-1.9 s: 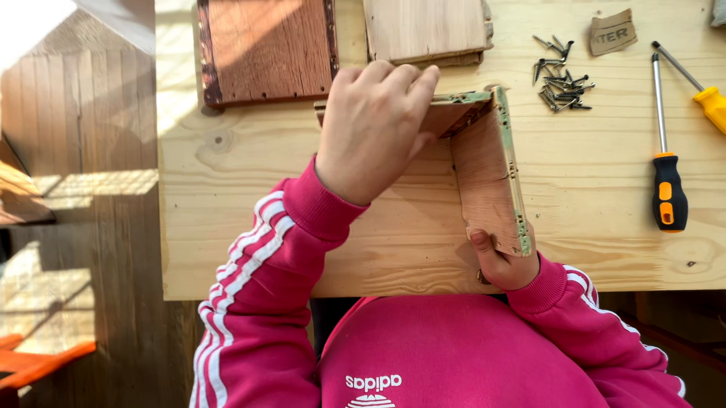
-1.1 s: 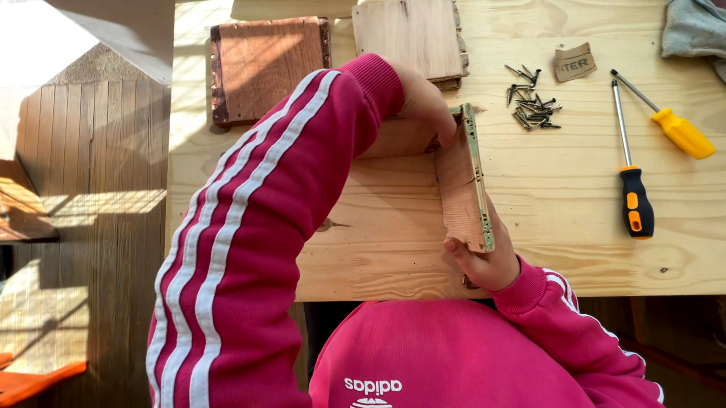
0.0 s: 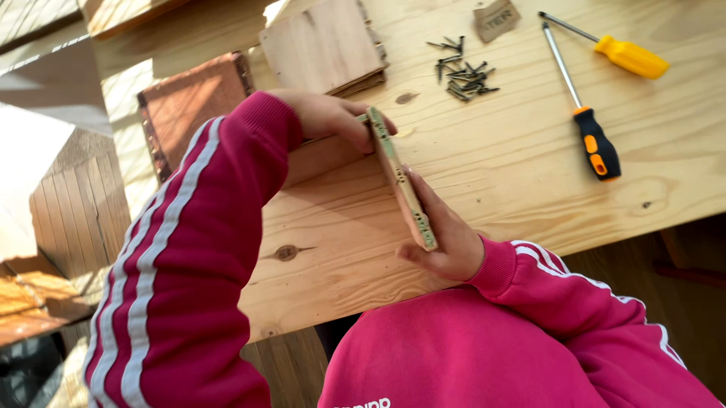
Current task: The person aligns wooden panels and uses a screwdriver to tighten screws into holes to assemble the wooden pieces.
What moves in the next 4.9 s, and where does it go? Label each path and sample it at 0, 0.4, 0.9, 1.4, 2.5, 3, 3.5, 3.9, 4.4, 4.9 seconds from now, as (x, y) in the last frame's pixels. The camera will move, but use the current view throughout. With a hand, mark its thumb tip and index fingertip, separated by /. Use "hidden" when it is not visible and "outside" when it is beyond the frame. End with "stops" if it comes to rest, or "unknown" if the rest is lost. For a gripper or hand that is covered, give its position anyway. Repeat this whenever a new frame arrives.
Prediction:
L-shaped wooden panel assembly: (388, 168) (386, 159) (388, 161) (392, 166) hidden hidden (395, 174) (380, 181) stops
right hand: (405, 253)/(417, 172) (481, 100)/(484, 77) (460, 97)/(467, 89) (456, 93)/(459, 93) (435, 112)/(436, 118) (424, 114)/(425, 124) (404, 125)/(399, 130) (377, 146)/(383, 147) (388, 139)/(392, 137) (384, 141)/(387, 142)

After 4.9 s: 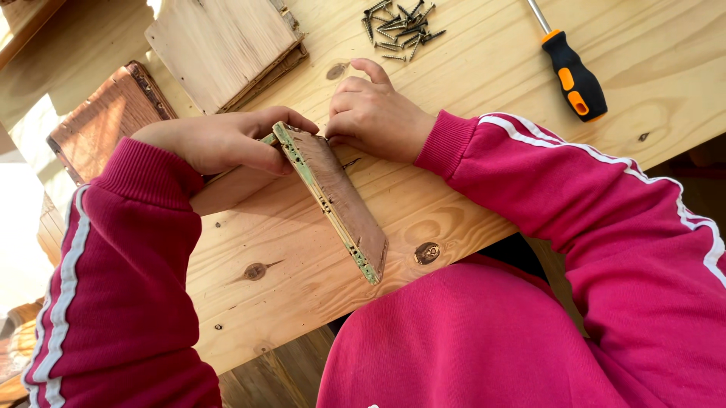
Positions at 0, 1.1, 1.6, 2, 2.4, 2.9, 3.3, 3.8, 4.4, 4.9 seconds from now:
black and orange screwdriver: (557, 48) (557, 48) (622, 26) (489, 53) (454, 69) (451, 69) (446, 65) (445, 60) (439, 59) (437, 59)
right hand: (327, 135)/(330, 136) (383, 122)/(383, 64) (668, 75)/(668, 67) outside/(578, 15) (510, 6)/(517, 14) (504, 11)/(511, 17) (503, 4)/(498, 27) outside/(490, 27) outside/(496, 35) (517, 15)/(504, 38)

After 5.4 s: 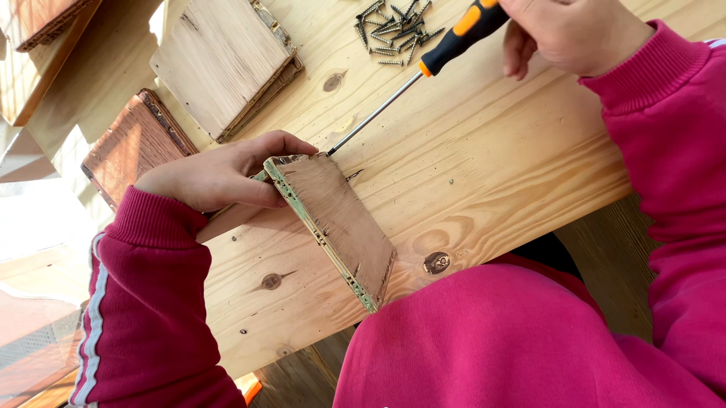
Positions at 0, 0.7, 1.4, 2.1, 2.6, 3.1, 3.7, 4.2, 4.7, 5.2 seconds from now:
black and orange screwdriver: (433, 62) (433, 67) (432, 71) (463, 89) (476, 101) (476, 101) (476, 101) (476, 101) (476, 101) (481, 45)
dark metal screw: hidden hidden hidden hidden hidden (343, 146) (316, 156) (316, 155) (320, 153) (322, 151)
right hand: outside/(500, 38) outside/(514, 47) (498, 7)/(498, 31) (508, 77)/(508, 39) (418, 40)/(422, 47) (355, 123)/(361, 128) (325, 145)/(326, 151) (317, 140)/(314, 135) (406, 115)/(411, 70) (507, 39)/(502, 19)

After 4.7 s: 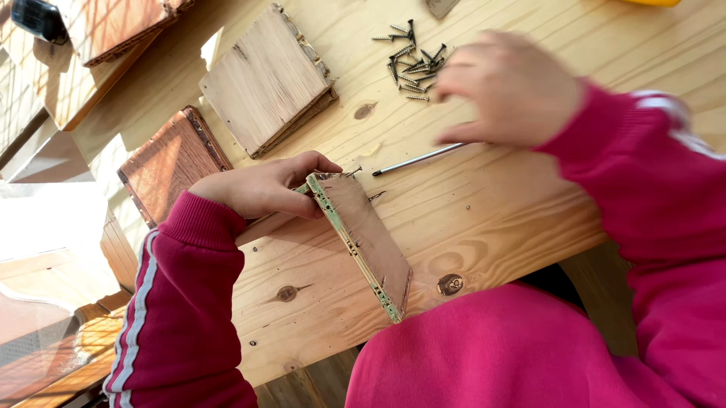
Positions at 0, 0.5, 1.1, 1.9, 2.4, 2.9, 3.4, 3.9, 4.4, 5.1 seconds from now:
black and orange screwdriver: (454, 147) (506, 88) (491, 100) (491, 103) (479, 116) (488, 104) stops
right hand: (436, 142)/(442, 104) (528, 82)/(525, 66) (512, 85)/(512, 74) (514, 84)/(511, 77) (511, 92)/(498, 92) (515, 81)/(509, 80) (516, 80)/(511, 78) (528, 75)/(516, 90) (520, 78)/(516, 88) (519, 79)/(517, 83)

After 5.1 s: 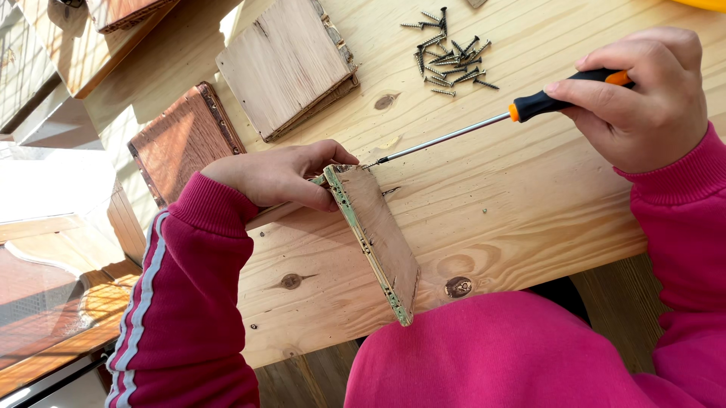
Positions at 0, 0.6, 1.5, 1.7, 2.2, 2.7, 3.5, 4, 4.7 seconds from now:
L-shaped wooden panel assembly: (368, 231) (367, 231) (367, 232) (367, 232) (368, 232) (365, 233) (392, 289) stops
black and orange screwdriver: (522, 110) (517, 109) (519, 108) (521, 110) (517, 108) (511, 104) (550, 159) (545, 167) (541, 169)
dark metal screw: (371, 165) (371, 165) (370, 165) (369, 166) (371, 169) (368, 174) (392, 223) stops
left hand: (328, 205)/(357, 170) (327, 205)/(357, 172) (327, 206)/(356, 172) (328, 205)/(356, 172) (328, 207)/(356, 174) (329, 207)/(354, 176) (357, 264)/(380, 226) stops
right hand: (554, 82)/(552, 87) (544, 104)/(541, 85) (545, 98)/(548, 83) (548, 92)/(549, 86) (546, 99)/(541, 75) (553, 63)/(568, 57) (612, 110)/(622, 127) (601, 120)/(612, 134) (603, 138)/(620, 144)

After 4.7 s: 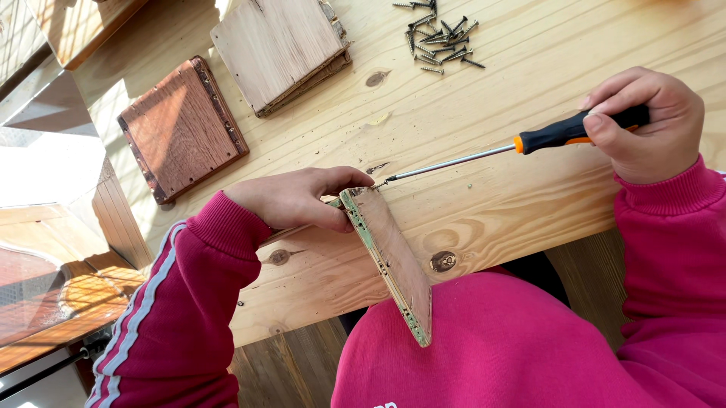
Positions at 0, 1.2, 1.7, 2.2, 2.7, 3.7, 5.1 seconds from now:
black and orange screwdriver: (528, 142) (530, 149) (520, 128) (523, 134) (523, 132) (521, 139) (519, 139)
right hand: (586, 110)/(601, 115) (588, 122)/(608, 124) (598, 106)/(608, 76) (615, 87)/(597, 86) (611, 99)/(611, 76) (612, 97)/(602, 85) (619, 101)/(598, 91)

